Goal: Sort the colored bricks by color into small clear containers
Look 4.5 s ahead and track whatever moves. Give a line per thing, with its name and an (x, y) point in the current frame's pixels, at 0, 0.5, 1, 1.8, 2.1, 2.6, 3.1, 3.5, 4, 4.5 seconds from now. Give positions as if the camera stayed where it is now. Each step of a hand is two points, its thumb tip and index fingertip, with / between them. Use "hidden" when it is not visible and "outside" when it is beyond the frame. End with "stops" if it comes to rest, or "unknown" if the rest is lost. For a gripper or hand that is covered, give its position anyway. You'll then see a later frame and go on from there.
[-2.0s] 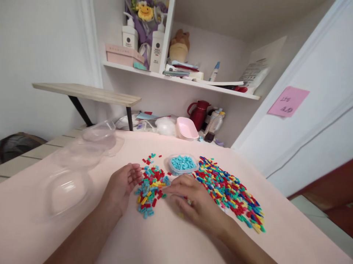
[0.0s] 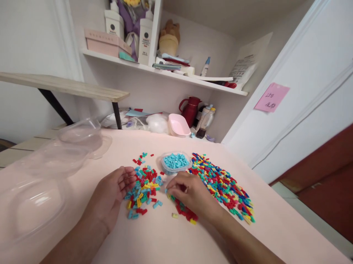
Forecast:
light blue brick: (160, 203) (160, 203) (158, 204) (165, 173) hidden hidden hidden hidden hidden hidden
light blue brick: hidden hidden hidden hidden hidden hidden hidden (165, 198) (171, 194) (170, 195)
left hand: (127, 171)/(132, 170) (126, 171)/(131, 171) (125, 170)/(129, 170) (126, 171)/(129, 173) (117, 169)/(121, 170) (117, 170)/(122, 170) (120, 170)/(124, 170) (121, 170)/(123, 170) (121, 171)/(123, 170) (122, 171)/(126, 171)
right hand: (170, 189)/(167, 191) (185, 170)/(177, 167) (162, 206)/(157, 203) (178, 178)/(168, 175) (139, 250)/(126, 220) (171, 192)/(161, 192) (168, 205)/(160, 201) (170, 201)/(163, 200) (174, 196)/(168, 190) (175, 191)/(170, 193)

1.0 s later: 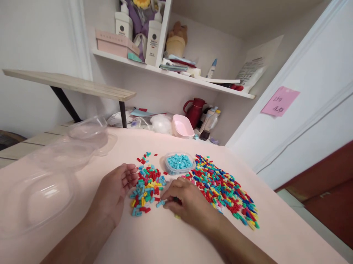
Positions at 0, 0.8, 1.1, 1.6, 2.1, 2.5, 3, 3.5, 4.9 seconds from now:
light blue brick: (162, 202) (170, 172) hidden hidden hidden hidden hidden hidden hidden
light blue brick: hidden hidden hidden hidden hidden (169, 197) (175, 193) (173, 194) (183, 161)
left hand: (131, 168)/(134, 168) (131, 169)/(134, 170) (123, 166)/(127, 167) (123, 167)/(127, 167) (126, 167)/(129, 167) (126, 167)/(129, 167) (126, 168)/(129, 168) (127, 168)/(132, 168) (133, 169)/(137, 169)
right hand: (166, 204)/(161, 202) (183, 177)/(172, 174) (144, 246)/(132, 216) (176, 191)/(165, 190) (172, 204)/(164, 199) (174, 201)/(167, 199) (178, 196)/(172, 190) (179, 190)/(174, 192) (186, 165)/(181, 163)

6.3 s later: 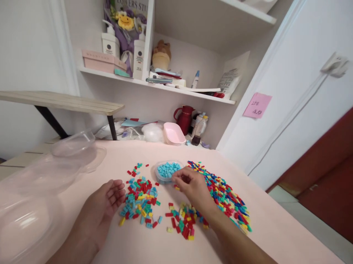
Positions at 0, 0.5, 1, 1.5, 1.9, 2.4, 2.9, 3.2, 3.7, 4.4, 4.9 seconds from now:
light blue brick: (149, 226) (149, 226) (149, 226) (149, 226) (149, 226) (149, 226) (149, 226) (149, 226) (149, 234) hidden hidden
right hand: (174, 178)/(172, 182) (182, 182)/(168, 173) (179, 184)/(167, 177) (164, 216)/(159, 222) (177, 168)/(174, 164) (158, 222)/(151, 219) (168, 211)/(154, 209) (160, 219)/(149, 216) (157, 228)/(147, 223) (182, 173)/(178, 166) (159, 215)/(149, 217)

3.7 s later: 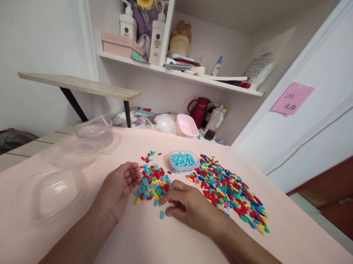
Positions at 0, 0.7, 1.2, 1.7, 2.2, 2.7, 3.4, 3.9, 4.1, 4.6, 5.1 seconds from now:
light blue brick: (156, 202) (156, 202) (156, 202) (156, 202) (156, 202) (156, 202) (164, 210) (189, 160) hidden hidden hidden
right hand: (170, 211)/(161, 205) (198, 163)/(193, 156) (172, 200)/(162, 200) (166, 206)/(159, 208) (192, 165)/(187, 156) (171, 200)/(158, 195) (165, 210)/(162, 210) (195, 165)/(189, 161) (198, 161)/(194, 153) (176, 191)/(164, 182) (184, 185)/(173, 181)

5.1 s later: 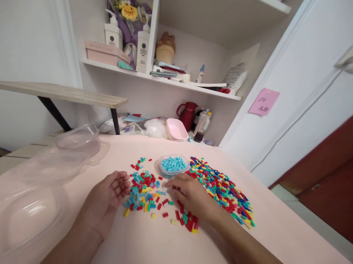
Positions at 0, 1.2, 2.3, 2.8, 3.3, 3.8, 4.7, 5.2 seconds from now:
light blue brick: (163, 193) (170, 173) hidden hidden hidden hidden hidden hidden
right hand: (174, 191)/(164, 187) (177, 175)/(170, 173) (184, 164)/(179, 161) (164, 195)/(152, 186) (177, 188)/(168, 184) (169, 190)/(164, 191) (167, 193)/(158, 184) (163, 188)/(156, 186)

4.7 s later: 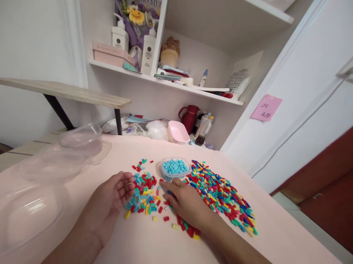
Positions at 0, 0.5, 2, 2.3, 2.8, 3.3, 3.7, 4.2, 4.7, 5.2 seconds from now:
light blue brick: hidden hidden hidden (160, 207) (162, 206) (170, 180) (177, 167) hidden hidden hidden
right hand: (168, 196)/(160, 186) (165, 191)/(158, 189) (163, 203)/(149, 196) (164, 203)/(154, 206) (167, 204)/(156, 205) (174, 183)/(170, 179) (183, 170)/(176, 168) (168, 193)/(160, 194) (169, 194)/(158, 193) (168, 190)/(162, 193)

